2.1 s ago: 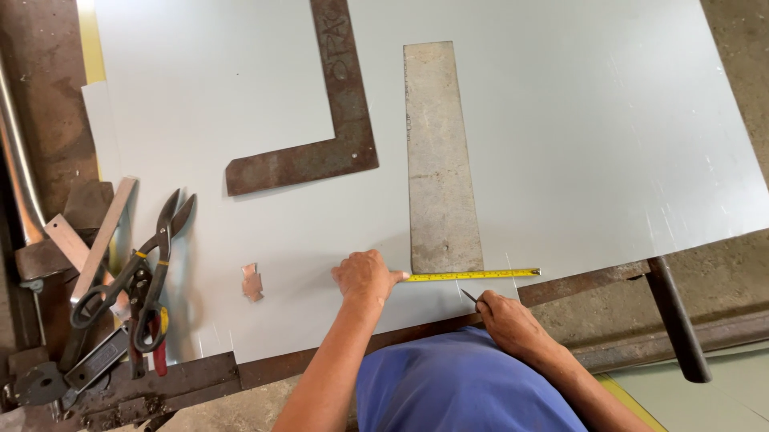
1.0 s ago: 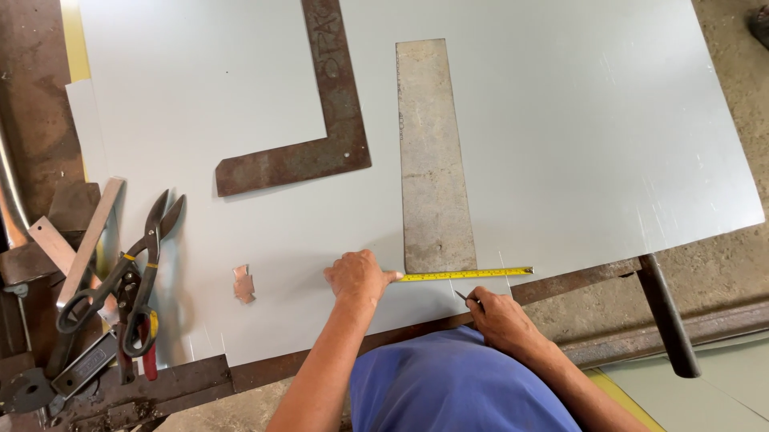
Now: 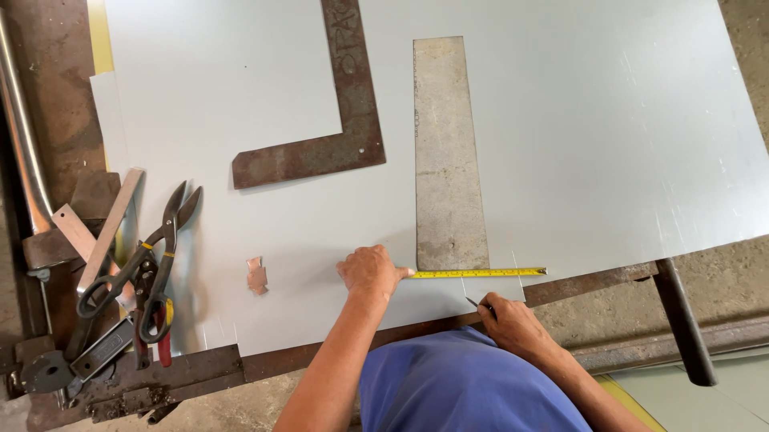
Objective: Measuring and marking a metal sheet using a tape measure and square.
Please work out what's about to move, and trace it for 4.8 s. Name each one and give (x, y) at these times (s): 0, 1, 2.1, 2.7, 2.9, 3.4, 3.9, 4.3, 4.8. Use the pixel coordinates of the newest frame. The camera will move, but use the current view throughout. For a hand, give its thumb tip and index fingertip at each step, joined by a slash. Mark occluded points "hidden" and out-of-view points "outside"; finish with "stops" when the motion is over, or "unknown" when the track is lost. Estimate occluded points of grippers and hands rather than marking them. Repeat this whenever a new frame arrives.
thin metal scriber with looped end: (481, 307) (482, 308) (480, 292) (479, 289) (478, 288) (479, 288) (478, 286) (478, 295) (480, 293)
right hand: (480, 307)/(487, 310) (481, 308)/(485, 311) (471, 289)/(478, 294) (468, 287)/(476, 293) (468, 286)/(476, 293) (468, 285)/(476, 293) (468, 285)/(476, 292) (469, 290)/(475, 297) (470, 291)/(474, 300)

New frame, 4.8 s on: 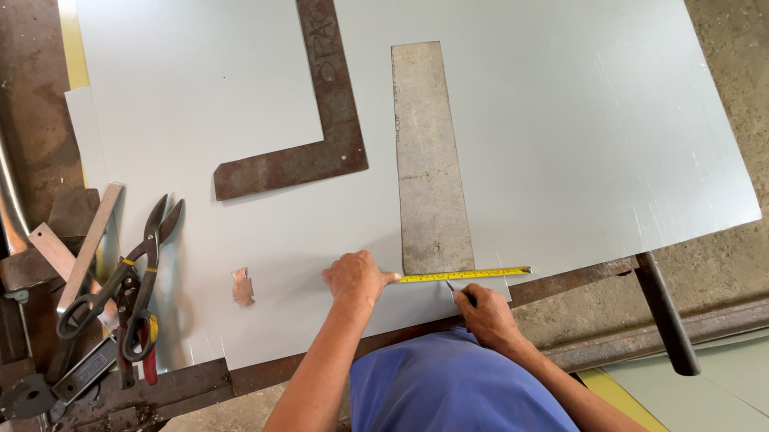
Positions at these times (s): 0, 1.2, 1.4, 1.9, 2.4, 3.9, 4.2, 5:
thin metal scriber with looped end: (465, 296) (463, 294) (464, 293) (464, 293) (464, 292) (498, 268) (469, 267) (458, 252)
right hand: (455, 295)/(460, 304) (454, 291)/(459, 298) (454, 291)/(459, 298) (454, 291)/(459, 299) (454, 292)/(459, 299) (492, 270)/(492, 268) (466, 267)/(468, 270) (453, 260)/(456, 261)

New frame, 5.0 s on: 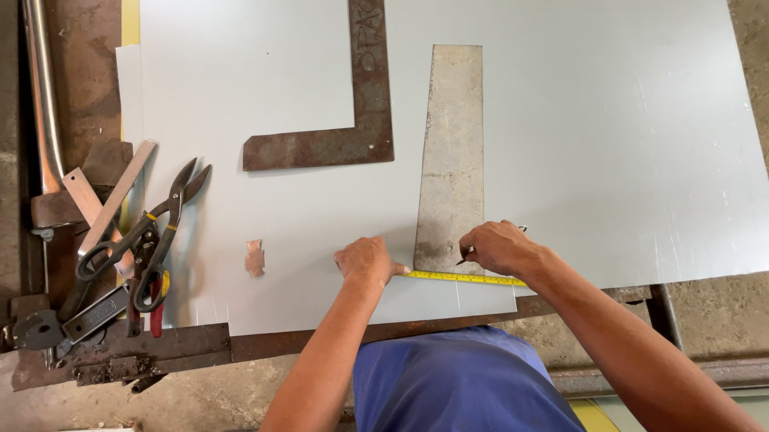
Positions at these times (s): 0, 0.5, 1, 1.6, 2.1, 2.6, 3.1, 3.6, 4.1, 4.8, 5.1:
right hand: (467, 259)/(469, 260) (471, 257)/(472, 258) (466, 258)/(467, 258) (457, 266)/(456, 264) (457, 267)/(455, 265) (458, 268)/(457, 266) (459, 268)/(458, 266) (461, 266)/(461, 268) (460, 266)/(461, 268) stops

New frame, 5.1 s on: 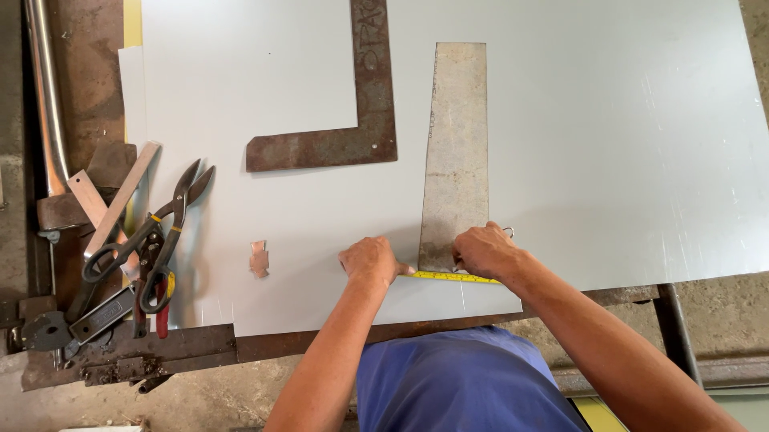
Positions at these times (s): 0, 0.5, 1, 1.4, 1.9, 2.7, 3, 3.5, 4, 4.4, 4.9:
yellow tape measure: (458, 277) (458, 278) (458, 279) (457, 280) (452, 279) (441, 278) stops
left hand: (414, 275)/(383, 268) (414, 277)/(383, 271) (415, 277)/(383, 270) (416, 278)/(384, 271) (410, 278)/(376, 268) (384, 275)/(350, 272) stops

